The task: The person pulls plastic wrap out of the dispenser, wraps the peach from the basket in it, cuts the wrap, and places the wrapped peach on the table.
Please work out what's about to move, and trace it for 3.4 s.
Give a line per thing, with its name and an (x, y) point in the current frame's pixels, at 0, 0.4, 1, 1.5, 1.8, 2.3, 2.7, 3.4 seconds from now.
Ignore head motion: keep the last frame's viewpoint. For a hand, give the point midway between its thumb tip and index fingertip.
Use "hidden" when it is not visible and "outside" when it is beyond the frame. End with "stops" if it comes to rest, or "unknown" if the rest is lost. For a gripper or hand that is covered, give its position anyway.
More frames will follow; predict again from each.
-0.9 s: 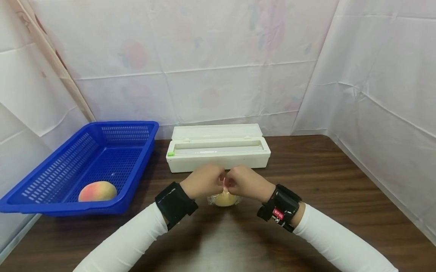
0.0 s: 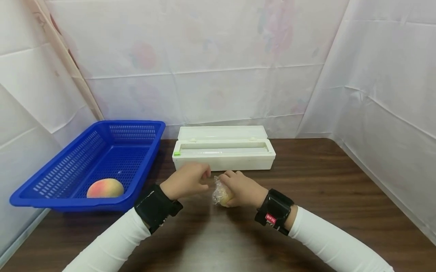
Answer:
plastic-wrapped peach: (226, 194) (228, 195) (263, 184) (308, 184) (318, 186) (319, 187) (322, 188) hidden
left hand: (202, 184) (200, 184) (202, 186) (205, 187) (204, 188) (202, 189) (201, 188) (194, 156)
right hand: (216, 194) (218, 194) (255, 183) (299, 179) (309, 181) (310, 182) (304, 174) (254, 158)

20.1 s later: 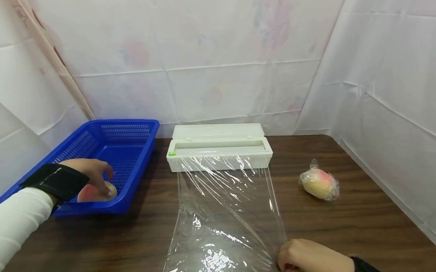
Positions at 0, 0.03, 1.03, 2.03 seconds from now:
yellow-pink peach: (97, 193) (97, 192) (98, 187) (101, 165)
left hand: (104, 187) (103, 188) (102, 186) (106, 166)

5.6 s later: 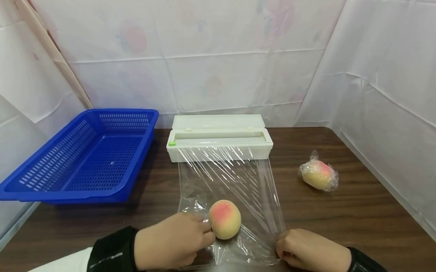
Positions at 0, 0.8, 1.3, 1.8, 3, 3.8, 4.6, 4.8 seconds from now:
clear plastic wrap sheet: (227, 202) (227, 201) (227, 201) (227, 198) (226, 196) (226, 196) (226, 194) (226, 191)
left hand: (193, 247) (183, 263) (178, 257) (175, 239) (174, 230) (215, 228) (224, 225) (225, 222)
right hand: (282, 261) (282, 261) (281, 261) (281, 251) (273, 228) (274, 231) (276, 227) (275, 218)

